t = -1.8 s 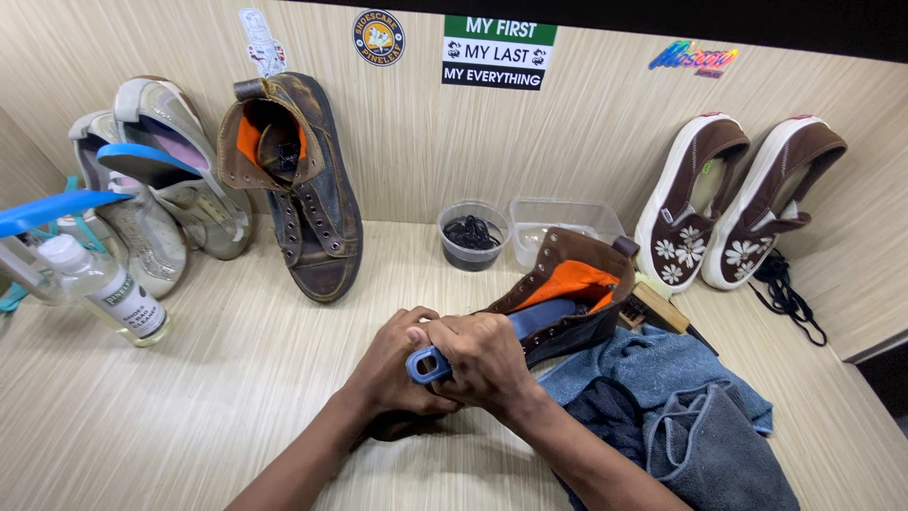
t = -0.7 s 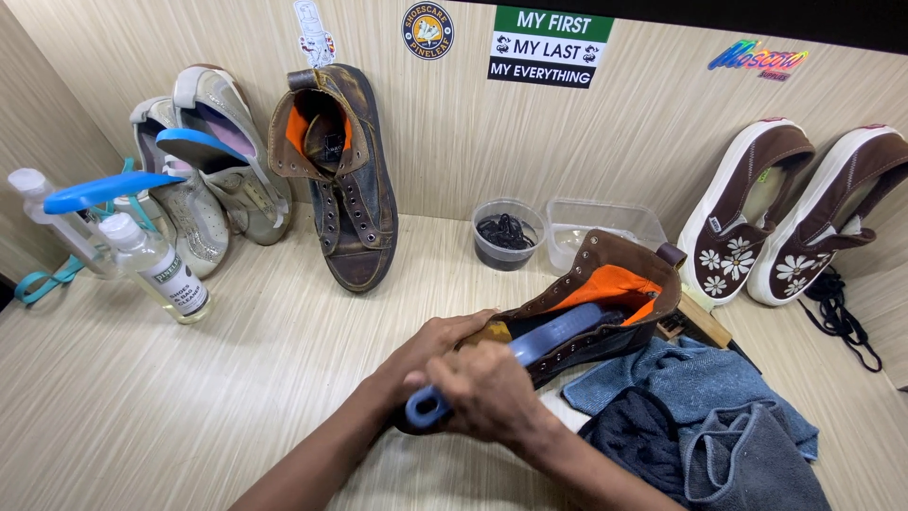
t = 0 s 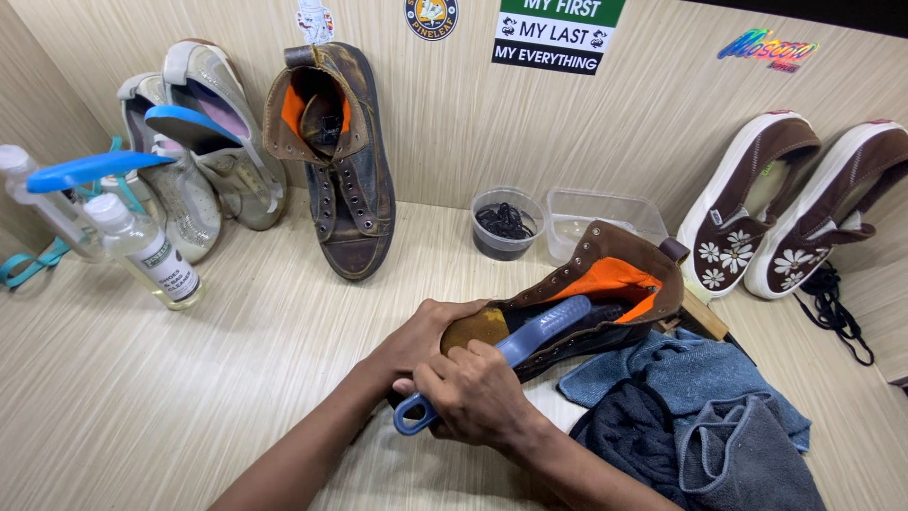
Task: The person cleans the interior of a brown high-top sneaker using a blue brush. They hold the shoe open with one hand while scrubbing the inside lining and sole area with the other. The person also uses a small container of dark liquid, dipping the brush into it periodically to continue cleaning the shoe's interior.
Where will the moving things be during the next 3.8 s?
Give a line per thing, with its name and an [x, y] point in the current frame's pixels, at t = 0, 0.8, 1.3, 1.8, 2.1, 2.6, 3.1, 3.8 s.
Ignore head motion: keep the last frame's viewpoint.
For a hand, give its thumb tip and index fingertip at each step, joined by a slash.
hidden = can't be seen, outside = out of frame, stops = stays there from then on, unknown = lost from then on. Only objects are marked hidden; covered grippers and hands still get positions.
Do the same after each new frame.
blue long-handled brush: [499, 355] [573, 304] [523, 339] [532, 335] [521, 355] [558, 307] [516, 354] [496, 368]
left hand: [482, 362]/[489, 323] [490, 400]/[506, 317] [469, 376]/[496, 301] [480, 386]/[497, 311] [480, 379]/[498, 306] [481, 390]/[504, 316] [475, 372]/[497, 307] [473, 364]/[494, 307]
right hand: [420, 392]/[437, 389] [532, 273]/[543, 299] [447, 373]/[454, 369] [443, 365]/[469, 355] [445, 380]/[460, 383] [491, 293]/[508, 314] [432, 379]/[462, 384] [411, 393]/[442, 397]

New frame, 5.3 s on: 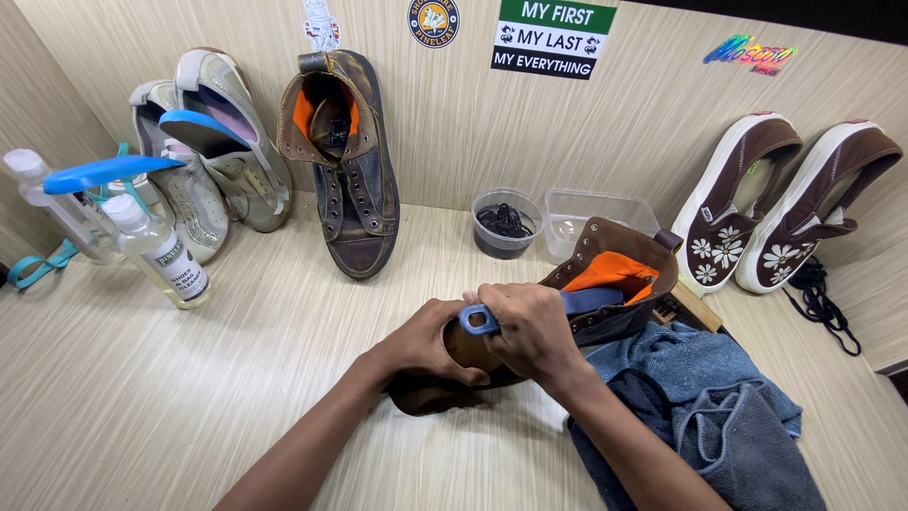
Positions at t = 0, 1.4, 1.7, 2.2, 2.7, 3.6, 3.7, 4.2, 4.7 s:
blue long-handled brush: [546, 307] [543, 322] [541, 326] [503, 356] [519, 346] [514, 355] [512, 361] [544, 321] [523, 359]
left hand: [483, 378]/[484, 342] [485, 381]/[506, 319] [483, 385]/[504, 309] [476, 365]/[498, 306] [478, 370]/[499, 307] [478, 376]/[496, 305] [477, 380]/[498, 306] [484, 383]/[490, 344] [481, 379]/[499, 307]
right hand: [470, 298]/[496, 317] [465, 327]/[490, 339] [463, 333]/[488, 345] [435, 405]/[447, 391] [448, 383]/[456, 379] [437, 391]/[450, 381] [433, 396]/[457, 396] [473, 316]/[496, 335] [442, 381]/[474, 393]

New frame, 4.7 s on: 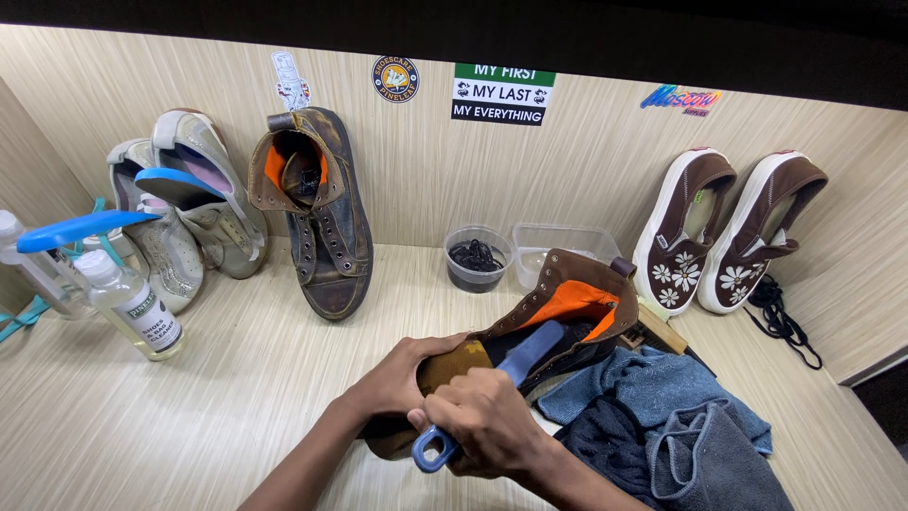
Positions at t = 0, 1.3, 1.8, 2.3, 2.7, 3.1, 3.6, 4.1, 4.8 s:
blue long-handled brush: [494, 387] [505, 355] [508, 339] [768, 231] [634, 252] [628, 264] [621, 260] [622, 249] [703, 218]
left hand: [455, 411]/[472, 338] [464, 412]/[476, 353] [457, 413]/[463, 367] [438, 408]/[463, 337] stops
right hand: [415, 414]/[448, 425] [426, 395]/[448, 379] [449, 351]/[466, 359] [830, 195]/[885, 189] [677, 240]/[697, 255] [663, 255]/[679, 261] [660, 259]/[675, 258] [668, 248]/[680, 243] [777, 206]/[814, 211]

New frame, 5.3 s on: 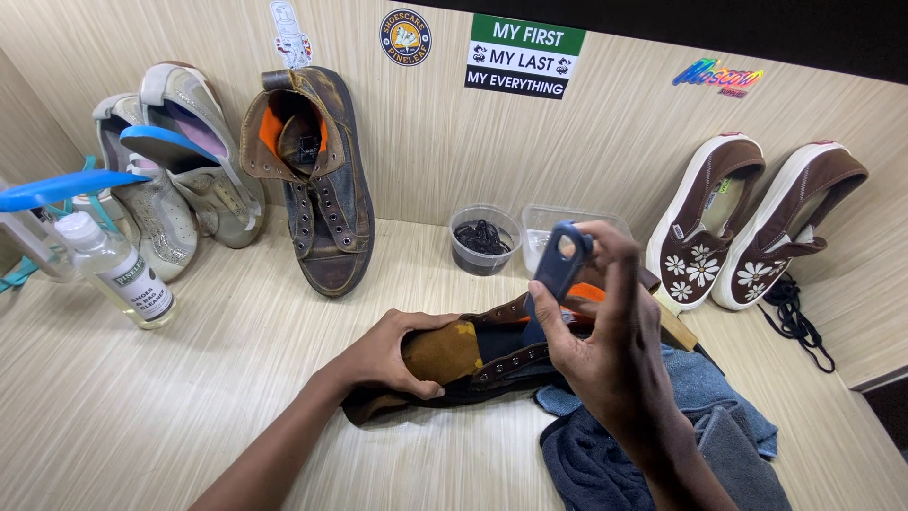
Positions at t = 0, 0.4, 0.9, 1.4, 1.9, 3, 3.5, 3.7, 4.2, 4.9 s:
blue long-handled brush: [550, 284] [502, 301] [449, 393] [499, 344] [479, 367] [483, 362] [480, 365] [495, 345] [468, 391] [469, 394]
left hand: [438, 392]/[463, 322] [438, 392]/[462, 324] [437, 392]/[460, 319] [441, 395]/[459, 339] [447, 393]/[466, 328] [446, 372]/[470, 329] [447, 382]/[467, 328] [457, 397]/[459, 366] [450, 397]/[468, 329] [449, 400]/[465, 330]
right hand: [533, 291]/[572, 241] [500, 298]/[476, 268] [357, 464]/[404, 428] [438, 350]/[452, 361] [401, 394]/[442, 403] [409, 381]/[441, 395] [413, 383]/[449, 403] [432, 350]/[453, 371] [398, 422]/[431, 431] [406, 422]/[442, 436]

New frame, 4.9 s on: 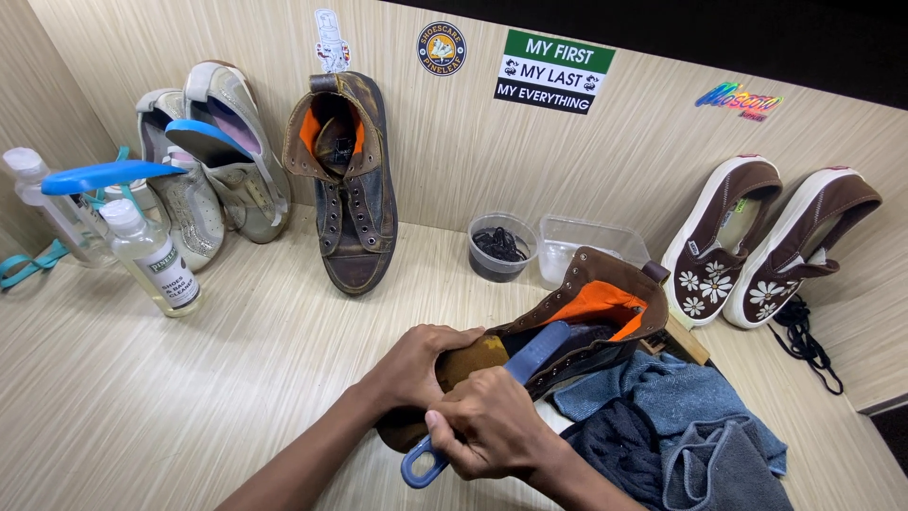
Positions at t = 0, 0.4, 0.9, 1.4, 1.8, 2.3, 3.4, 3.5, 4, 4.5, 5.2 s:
blue long-handled brush: [491, 395] [500, 380] [515, 370] [524, 354] [529, 352] [509, 380] [533, 367] [548, 342] [510, 385] [523, 370] [518, 373]
right hand: [429, 418]/[463, 434] [435, 402]/[469, 422] [453, 388]/[490, 409] [465, 356]/[495, 382] [467, 358]/[496, 382] [448, 401]/[486, 422] [473, 373]/[509, 397] [497, 331]/[528, 362] [445, 403]/[484, 426] [463, 374]/[495, 400] [455, 387]/[491, 412]

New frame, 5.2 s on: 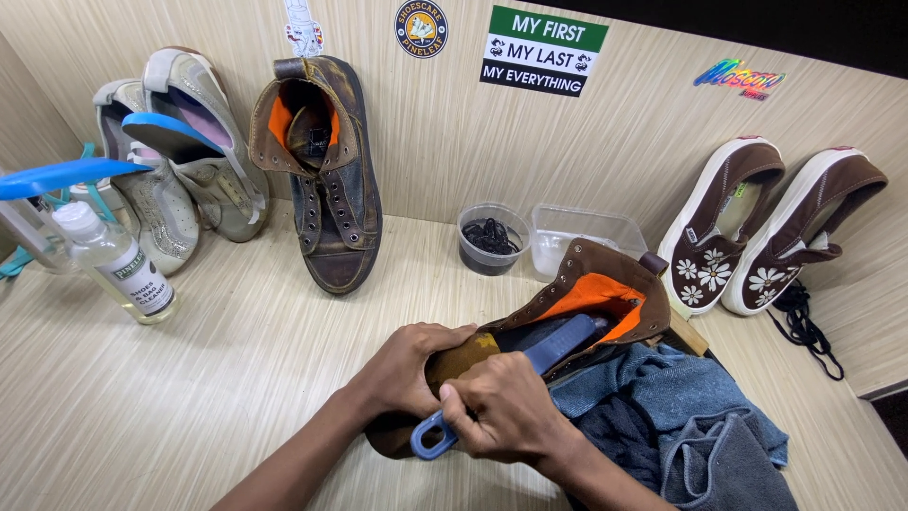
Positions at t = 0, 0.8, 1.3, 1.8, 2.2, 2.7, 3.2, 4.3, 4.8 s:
blue long-handled brush: [508, 375] [518, 367] [506, 368] [493, 396] [495, 399] [513, 379] [508, 366] [516, 353] [483, 399]
left hand: [459, 398]/[479, 333] [465, 427]/[480, 329] [457, 394]/[478, 331] [463, 411]/[478, 333] [465, 415]/[479, 332] [466, 410]/[481, 334] [460, 396]/[481, 332] [469, 412]/[486, 337] [462, 407]/[478, 332]
right hand: [443, 392]/[481, 416] [458, 372]/[497, 400] [437, 382]/[472, 405] [435, 422]/[472, 433] [438, 424]/[474, 438] [454, 389]/[494, 413] [442, 380]/[478, 399] [462, 351]/[485, 381] [419, 429]/[450, 442]

